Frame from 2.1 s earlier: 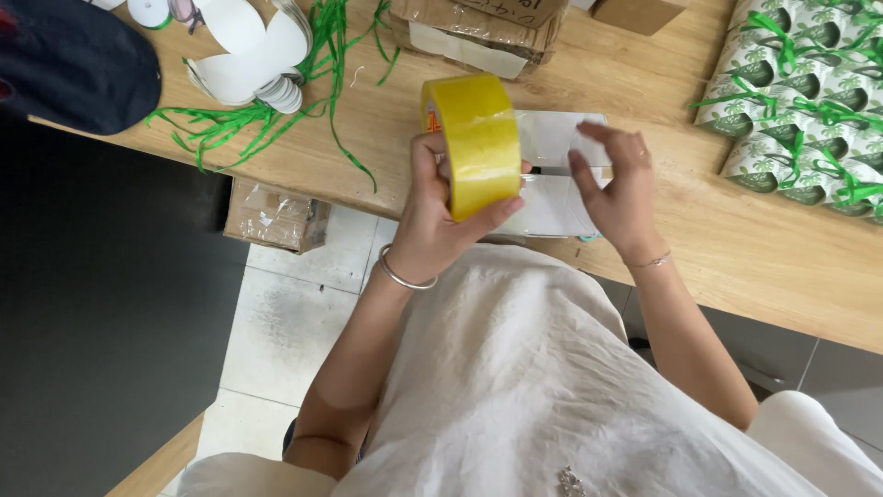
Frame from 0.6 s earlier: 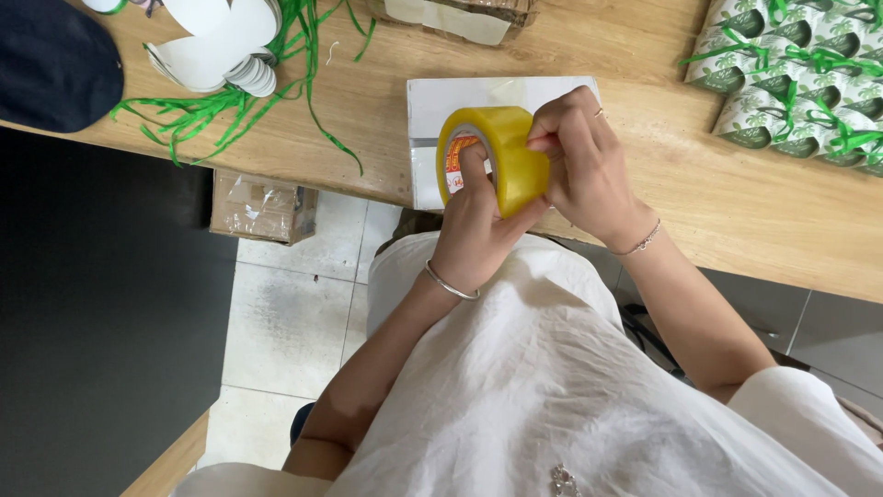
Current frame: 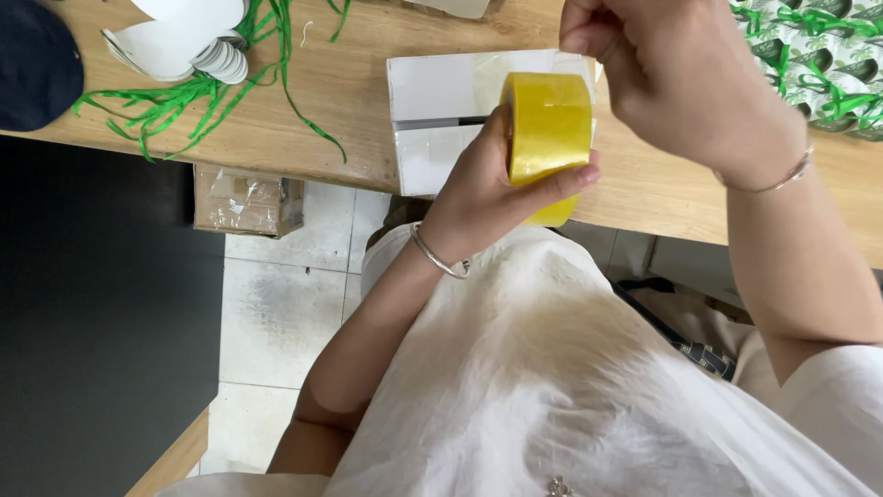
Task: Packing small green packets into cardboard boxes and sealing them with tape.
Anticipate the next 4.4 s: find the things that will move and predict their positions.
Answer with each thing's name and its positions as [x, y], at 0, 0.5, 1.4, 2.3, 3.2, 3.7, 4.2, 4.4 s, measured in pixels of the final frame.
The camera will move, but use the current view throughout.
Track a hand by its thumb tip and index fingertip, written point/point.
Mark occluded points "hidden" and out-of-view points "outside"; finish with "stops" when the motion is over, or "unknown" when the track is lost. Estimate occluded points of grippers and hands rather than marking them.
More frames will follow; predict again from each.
yellow tape roll: [548, 145] [532, 97] [520, 127] [550, 133] [526, 166] [544, 112] [543, 121] [561, 116]
left hand: [585, 165]/[563, 109] [593, 176]/[546, 84] [580, 183]/[537, 111] [602, 188]/[576, 130] [566, 156]/[554, 140] [591, 171]/[565, 99] [600, 151]/[571, 108] [622, 162]/[585, 120]
right hand: [606, 33]/[594, 33] [574, 92]/[575, 45] [582, 77]/[584, 81] [582, 92]/[600, 94] outside/[748, 3] [576, 53]/[571, 28] [571, 51]/[583, 53] [611, 32]/[624, 40]

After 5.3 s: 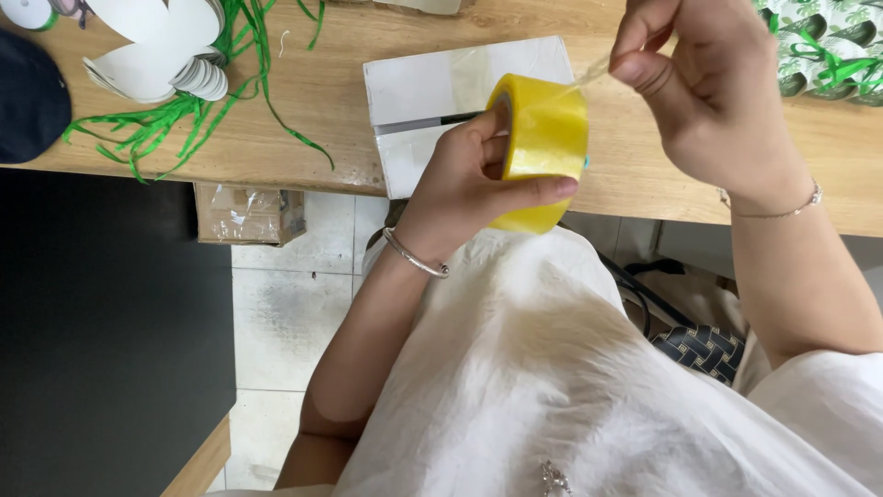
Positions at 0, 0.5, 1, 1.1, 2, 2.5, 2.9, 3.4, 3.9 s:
yellow tape roll: [538, 152] [531, 134] [541, 156] [545, 147] [599, 149] [551, 180] [549, 228] [503, 225] [487, 188]
left hand: [568, 180]/[562, 126] [553, 135]/[555, 105] [565, 148]/[568, 131] [565, 144]/[568, 127] [628, 208]/[590, 136] [590, 185]/[560, 160] [569, 235]/[566, 235] [512, 211]/[529, 223] [488, 134]/[510, 152]
right hand: [612, 63]/[630, 71] [646, 62]/[663, 65] [621, 37]/[629, 44] [611, 48]/[622, 56] outside/[664, 29] outside unknown

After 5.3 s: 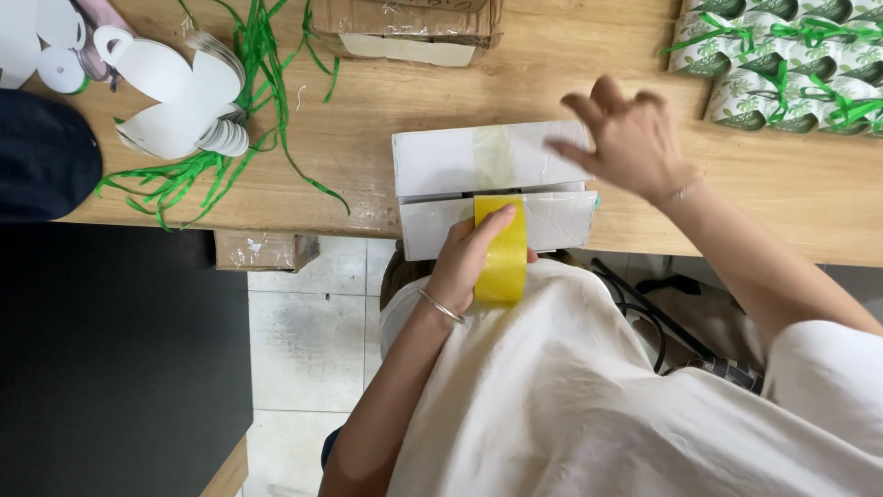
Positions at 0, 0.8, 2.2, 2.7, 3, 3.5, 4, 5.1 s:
yellow tape roll: [499, 248] [528, 268] [487, 263] stops
small teal-handled scissors: [598, 213] [598, 213] [598, 213] [598, 213] [598, 213] [598, 213] [594, 194] [544, 252]
left hand: [506, 210]/[521, 221] [537, 234]/[542, 240] [489, 224]/[495, 231] [493, 224]/[499, 231] [494, 222]/[500, 231] [497, 223]/[503, 230] [495, 221]/[501, 231] [485, 223]/[502, 231]
right hand: [543, 147]/[561, 105] [522, 198]/[520, 149] [630, 170]/[643, 142] [558, 176]/[592, 161] [574, 167]/[604, 154] [565, 172]/[581, 170] [580, 192]/[591, 193] [543, 249]/[571, 255]

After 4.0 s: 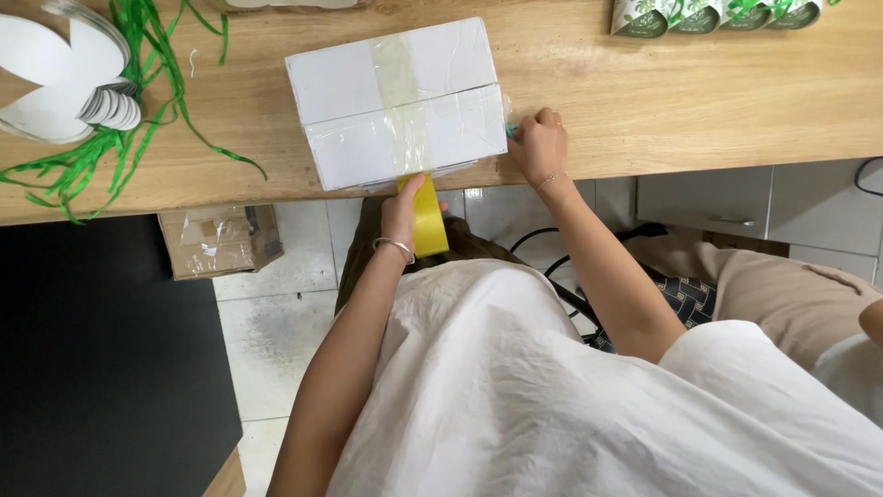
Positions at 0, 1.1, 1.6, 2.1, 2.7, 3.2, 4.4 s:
small teal-handled scissors: [513, 133] [456, 189] [448, 184] [452, 185] [387, 146] [404, 159] [440, 188]
right hand: [510, 138]/[520, 137] [467, 194]/[498, 198] [459, 192]/[498, 182] [468, 190]/[502, 181] [404, 163]/[419, 134] [439, 178]/[433, 135] [454, 196]/[498, 187]

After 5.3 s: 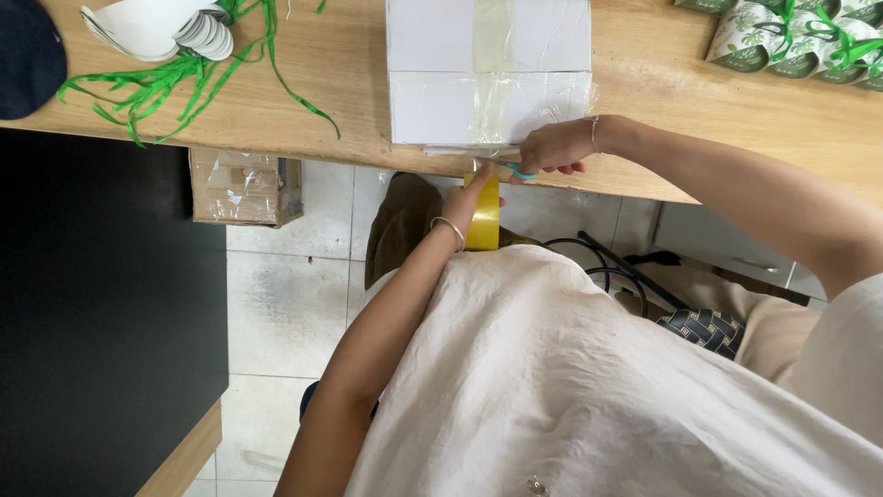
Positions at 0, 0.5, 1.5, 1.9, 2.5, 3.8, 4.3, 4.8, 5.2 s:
yellow tape roll: [481, 211] [470, 211] [323, 111] [330, 119] [349, 129] [353, 162] stops
white cardboard box: [488, 72] [488, 72] [488, 72] [488, 72] [506, 95] [623, 74] [600, 18] [610, 10] [610, 10]
small teal-handled scissors: [512, 167] [502, 176] [663, 95] [663, 95] [663, 95] [663, 95] [663, 95] [663, 95] hidden
left hand: [490, 165]/[497, 187] [478, 179]/[483, 190] [356, 139]/[332, 112] [369, 137]/[340, 100] [395, 146]/[336, 115] [562, 125]/[509, 83] [569, 37]/[498, 27] [534, 84]/[495, 77] [390, 275]/[380, 270]
right hand: [516, 179]/[548, 174] [510, 195]/[525, 172] [487, 151]/[499, 99] [473, 149]/[457, 116] [587, 90]/[609, 83] [741, 62]/[732, 67] [690, 32]/[699, 21] [703, 18]/outside [435, 254]/[432, 265]

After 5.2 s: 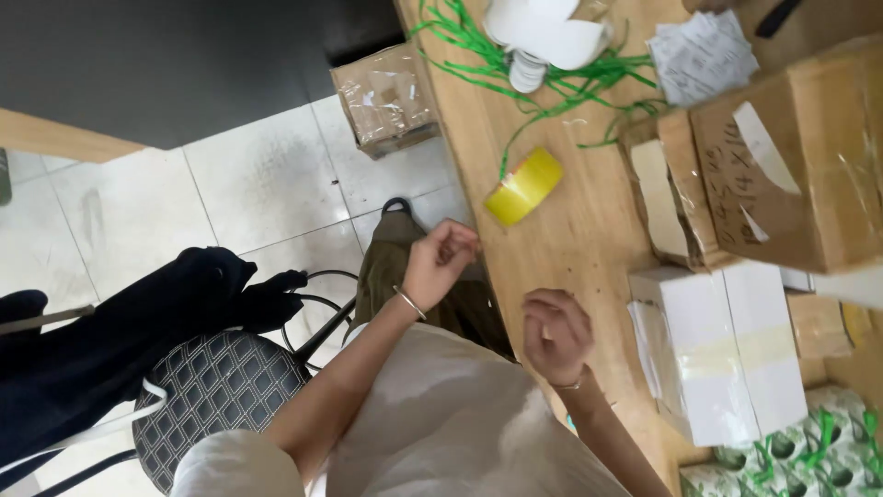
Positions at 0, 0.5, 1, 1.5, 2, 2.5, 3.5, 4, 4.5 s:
brown taped cardboard box with torn label: [386, 99] [386, 99] [386, 99] [414, 111] [385, 143] [348, 154] [288, 161] [276, 78] outside
left hand: [472, 256]/[475, 245] [349, 191]/[349, 183] [362, 162]/[349, 159] [373, 154]/[344, 146] [340, 174]/[307, 179] [305, 167]/[289, 189] [191, 201]/[193, 232] [122, 115]/[124, 148] outside
right hand: [538, 303]/[533, 306] [396, 217]/[387, 211] [446, 133]/[462, 124] [500, 108]/[527, 111] [434, 123]/[449, 144] [404, 148]/[420, 154] [383, 110]/[391, 119] [435, 31]/[446, 44] [685, 190]/[670, 200]

